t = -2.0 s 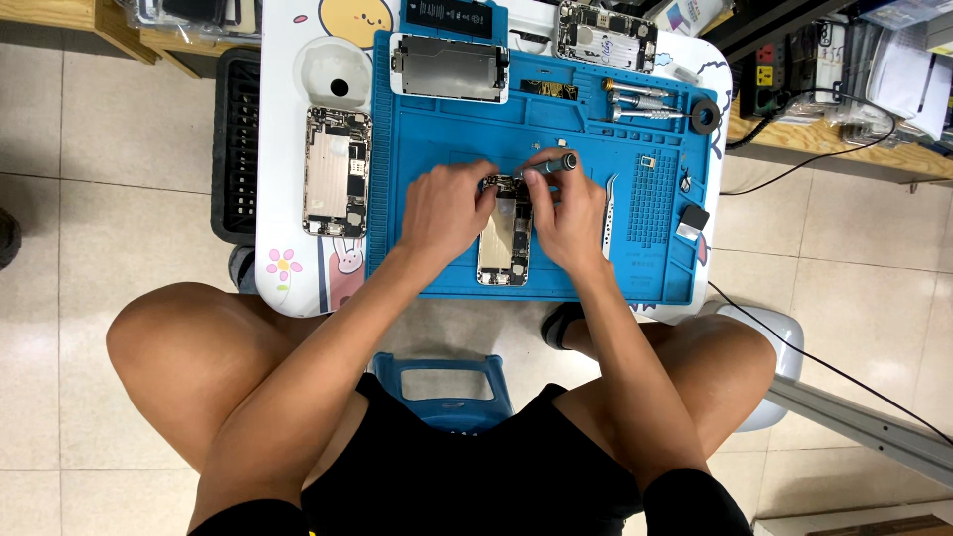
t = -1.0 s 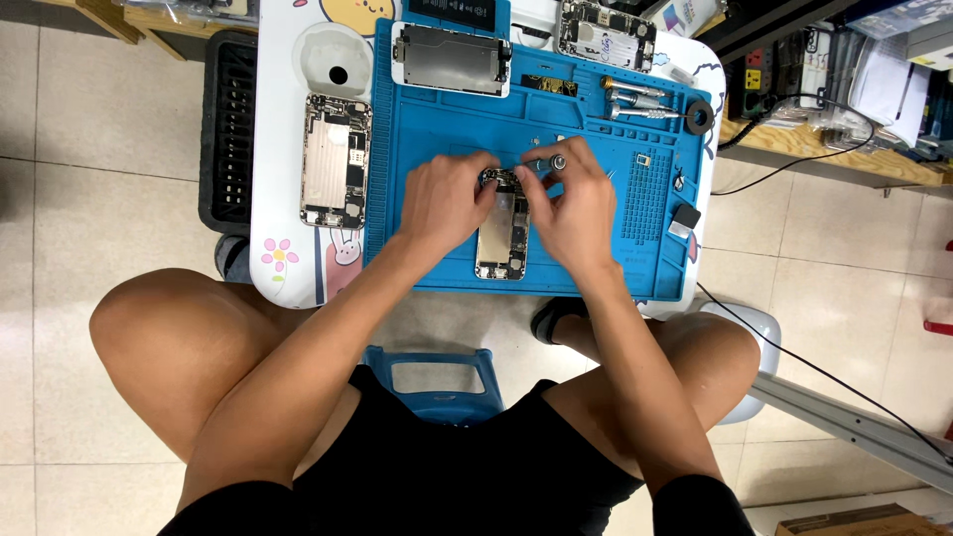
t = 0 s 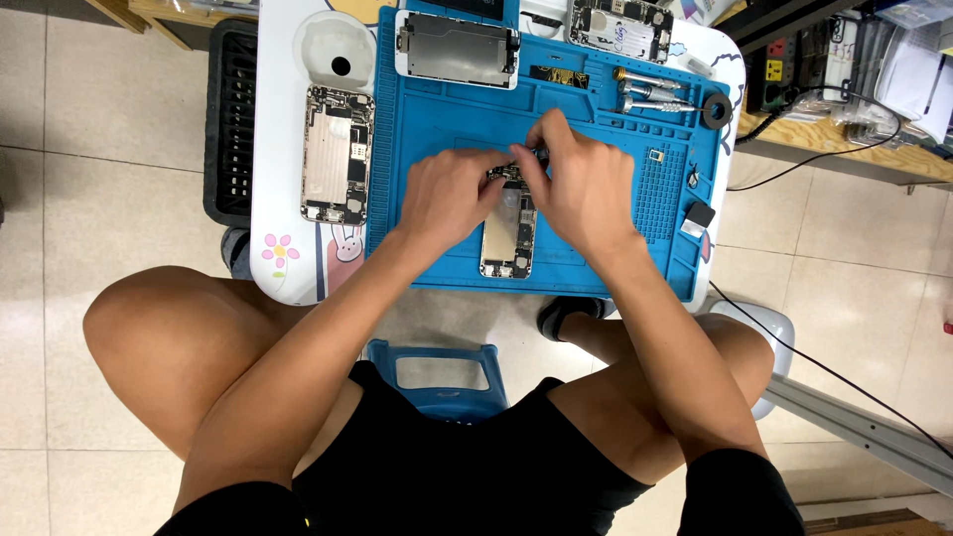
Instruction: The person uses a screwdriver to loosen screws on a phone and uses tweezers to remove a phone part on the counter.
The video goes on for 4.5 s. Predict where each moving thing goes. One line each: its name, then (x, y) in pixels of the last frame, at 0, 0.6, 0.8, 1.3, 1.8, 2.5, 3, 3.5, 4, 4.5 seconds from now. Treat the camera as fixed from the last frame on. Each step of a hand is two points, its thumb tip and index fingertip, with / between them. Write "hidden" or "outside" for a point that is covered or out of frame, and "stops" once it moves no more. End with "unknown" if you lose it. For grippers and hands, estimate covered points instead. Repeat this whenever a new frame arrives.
right hand: (522, 143)/(538, 146) (524, 158)/(514, 151) (516, 148)/(533, 136) (519, 146)/(538, 143) (513, 134)/(544, 148) (523, 144)/(562, 150) (535, 151)/(564, 155) (537, 160)/(557, 157) (533, 160)/(549, 156) (538, 167)/(544, 152)

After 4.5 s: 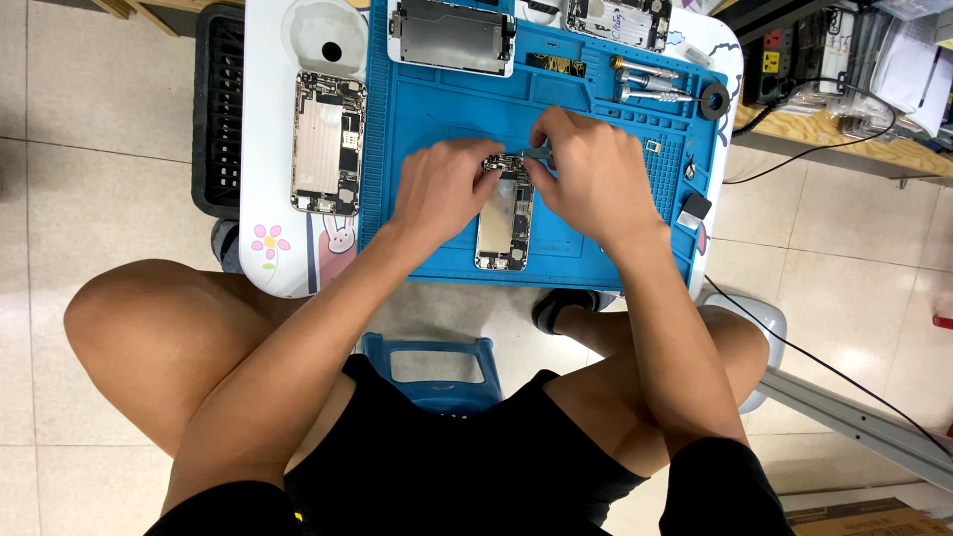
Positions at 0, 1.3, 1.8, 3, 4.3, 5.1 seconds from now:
blue-gray precision screwdriver: (538, 153) (575, 132) (574, 132) (604, 113) (536, 140) (534, 144)
left hand: (493, 171)/(503, 150) (496, 167)/(495, 127) (498, 174)/(500, 120) (508, 173)/(494, 112) (493, 168)/(495, 148) (493, 164)/(497, 146)
right hand: (535, 158)/(542, 143) (557, 123)/(560, 123) (555, 121)/(558, 120) (576, 107)/(585, 103) (523, 142)/(520, 137) (512, 138)/(527, 143)

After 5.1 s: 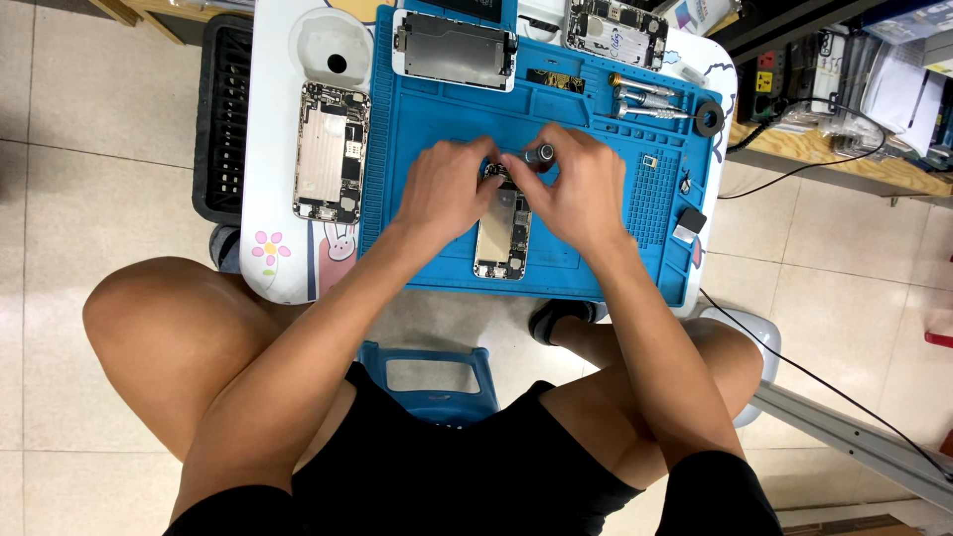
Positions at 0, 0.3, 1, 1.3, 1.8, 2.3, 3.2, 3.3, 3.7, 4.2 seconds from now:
blue-gray precision screwdriver: (533, 156) (532, 162) (532, 167) (541, 168) (543, 168) (537, 168) (542, 169) (551, 164) (555, 150) (536, 146)
left hand: (492, 174)/(497, 157) (492, 175)/(497, 157) (494, 177)/(496, 157) (491, 174)/(493, 155) (493, 177)/(493, 157) (491, 176)/(493, 156) (492, 177)/(494, 156) (492, 177)/(495, 155) (495, 177)/(486, 125) (494, 180)/(483, 114)
right hand: (512, 150)/(527, 155) (519, 160)/(518, 154) (521, 167)/(544, 164) (516, 145)/(542, 158) (517, 151)/(549, 170) (513, 154)/(546, 171) (529, 164)/(539, 165) (538, 160)/(549, 166) (540, 139)/(549, 139) (521, 136)/(530, 134)

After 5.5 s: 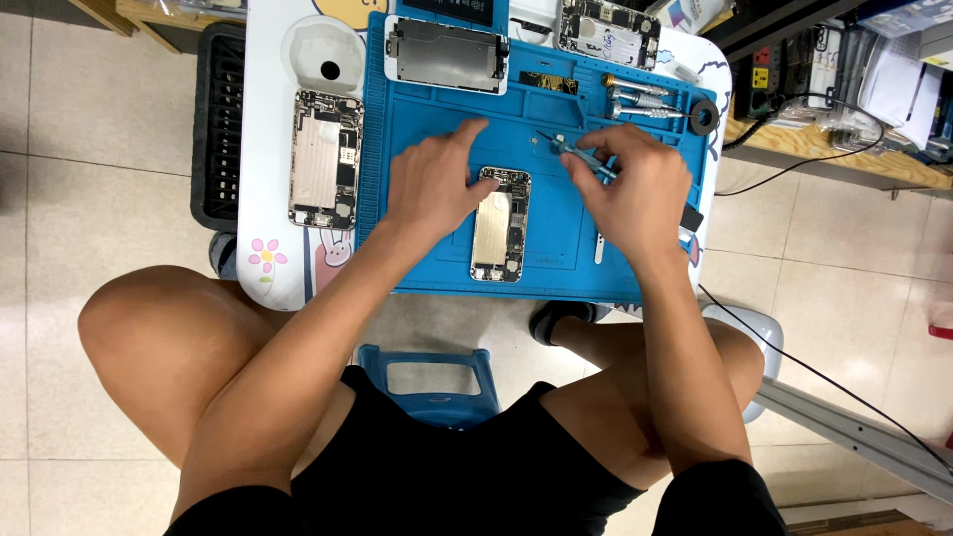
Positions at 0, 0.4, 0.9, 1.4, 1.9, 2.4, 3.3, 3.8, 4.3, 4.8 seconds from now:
blue-gray precision screwdriver: (587, 158) (604, 162) (580, 163) (538, 163) (532, 162) (521, 158) hidden hidden hidden (501, 161)
left hand: (487, 181)/(481, 124) (488, 183)/(479, 121) (490, 193)/(482, 129) (487, 198)/(486, 164) (485, 196)/(486, 163) (490, 198)/(491, 163) (507, 159)/(512, 152) (506, 147)/(491, 146) (505, 154)/(481, 144) (511, 159)/(493, 139)
right hand: (569, 151)/(579, 144) (588, 153)/(598, 146) (555, 165)/(556, 150) (523, 167)/(518, 157) (516, 167)/(511, 158) (506, 163)/(499, 154) (499, 140)/(491, 121) (509, 132)/(500, 103) stops

